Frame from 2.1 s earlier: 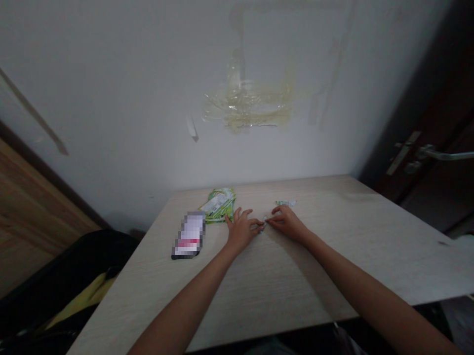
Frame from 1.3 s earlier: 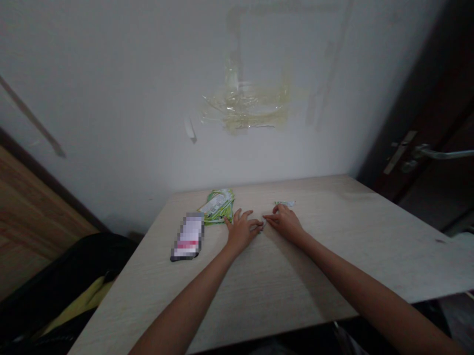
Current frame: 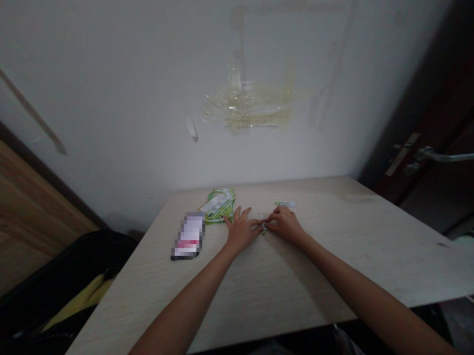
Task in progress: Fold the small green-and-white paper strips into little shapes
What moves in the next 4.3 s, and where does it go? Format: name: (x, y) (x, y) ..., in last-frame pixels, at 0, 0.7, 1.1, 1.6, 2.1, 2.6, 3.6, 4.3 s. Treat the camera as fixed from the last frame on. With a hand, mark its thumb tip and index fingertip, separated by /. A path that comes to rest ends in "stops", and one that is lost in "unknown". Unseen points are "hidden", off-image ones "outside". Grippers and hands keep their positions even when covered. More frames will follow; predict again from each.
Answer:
folded green-and-white paper piece: (286, 204) (286, 204) (286, 204) (286, 204) (286, 204) (286, 204) (286, 204) (275, 213)
right hand: (266, 225)/(266, 221) (268, 226)/(266, 222) (268, 228)/(265, 222) (267, 232)/(266, 223) (268, 234)/(266, 223) (268, 228)/(266, 223) (274, 221)/(269, 218) (279, 218)/(272, 209)

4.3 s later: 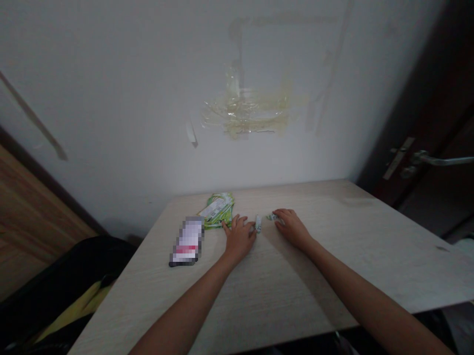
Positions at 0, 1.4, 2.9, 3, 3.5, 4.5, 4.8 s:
folded green-and-white paper piece: (274, 217) (265, 225) stops
right hand: (278, 222)/(272, 214) (271, 224)/(270, 224) (270, 225)/(273, 218) stops

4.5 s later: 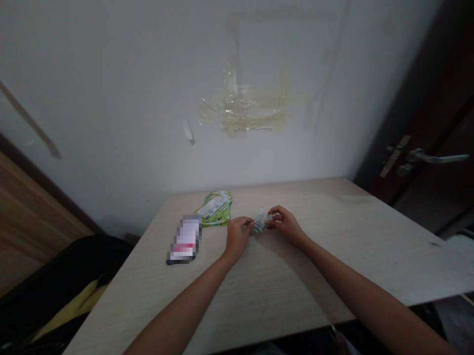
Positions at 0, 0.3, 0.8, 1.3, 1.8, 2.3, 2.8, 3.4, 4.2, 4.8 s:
right hand: (267, 223)/(271, 215) (267, 223)/(270, 215) (267, 222)/(269, 214) (268, 223)/(267, 215) (268, 223)/(267, 214) (267, 223)/(266, 208) (268, 220)/(269, 213) (270, 226)/(270, 220) (269, 228)/(264, 223) (269, 229)/(264, 225)

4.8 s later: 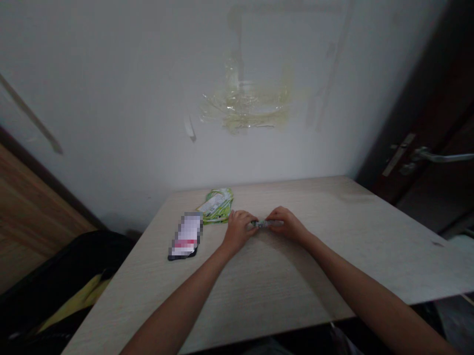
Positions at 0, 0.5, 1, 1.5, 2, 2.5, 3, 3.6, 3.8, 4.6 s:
folded green-and-white paper piece: (261, 224) (260, 223) (262, 217) (259, 216) (281, 208) (278, 205) hidden hidden hidden (284, 204)
folded green-and-white paper piece: (270, 224) (268, 222) (268, 218) (263, 217) (285, 208) (282, 204) (285, 204) (288, 203) stops
left hand: (258, 227)/(259, 223) (253, 223)/(256, 220) (254, 223)/(256, 220) (255, 222)/(255, 223) (254, 221)/(255, 223) (254, 222)/(255, 224) (254, 222)/(255, 224) (252, 223)/(253, 223) (242, 220)/(241, 211) (234, 215)/(226, 207)
right hand: (269, 227)/(265, 223) (271, 221)/(269, 222) (276, 217)/(272, 218) (268, 222)/(260, 221) (292, 209)/(284, 205) (280, 212)/(274, 205) (285, 209)/(280, 201) (282, 210)/(278, 204) (275, 216)/(270, 210) (267, 223)/(263, 221)

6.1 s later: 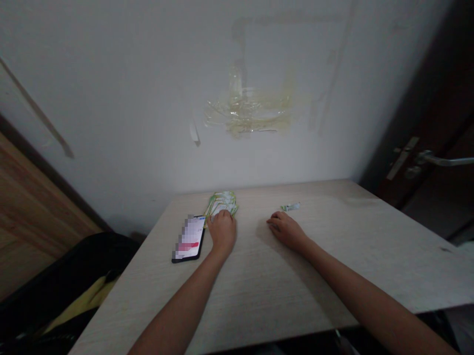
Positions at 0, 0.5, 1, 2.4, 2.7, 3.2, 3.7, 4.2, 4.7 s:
green-and-white paper slip: (224, 205) (237, 210) (253, 215) (262, 225) (262, 225) (262, 226) (261, 225) stops
left hand: (230, 217)/(230, 217) (239, 214)/(241, 213) (252, 225)/(255, 224) (260, 237)/(259, 223) (264, 245)/(259, 223) unknown
right hand: (271, 226)/(267, 224) (271, 226)/(267, 223) (274, 224)/(265, 213) (272, 241)/(265, 229) (272, 240)/(265, 228) (271, 240)/(264, 227) (270, 237)/(264, 228) (276, 234)/(268, 222) (274, 223)/(271, 224)

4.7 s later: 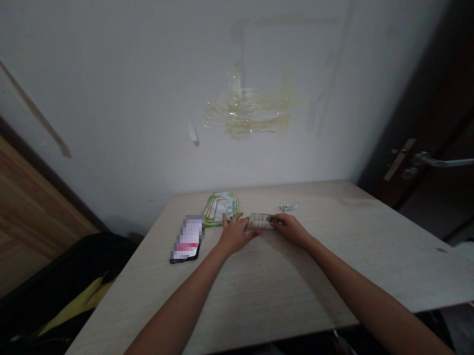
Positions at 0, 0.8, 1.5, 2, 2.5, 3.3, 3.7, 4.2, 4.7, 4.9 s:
left hand: (259, 231)/(253, 223) (254, 229)/(256, 227) (258, 233)/(261, 229) (259, 234)/(263, 233) (256, 231)/(258, 229) stops
right hand: (272, 223)/(269, 224) (267, 229)/(264, 225) (270, 226)/(266, 226) (272, 225)/(267, 221) (270, 225)/(265, 220) (268, 227)/(263, 222) (268, 227)/(262, 222) (267, 227)/(262, 222) (266, 232)/(262, 222) (266, 233)/(262, 222)

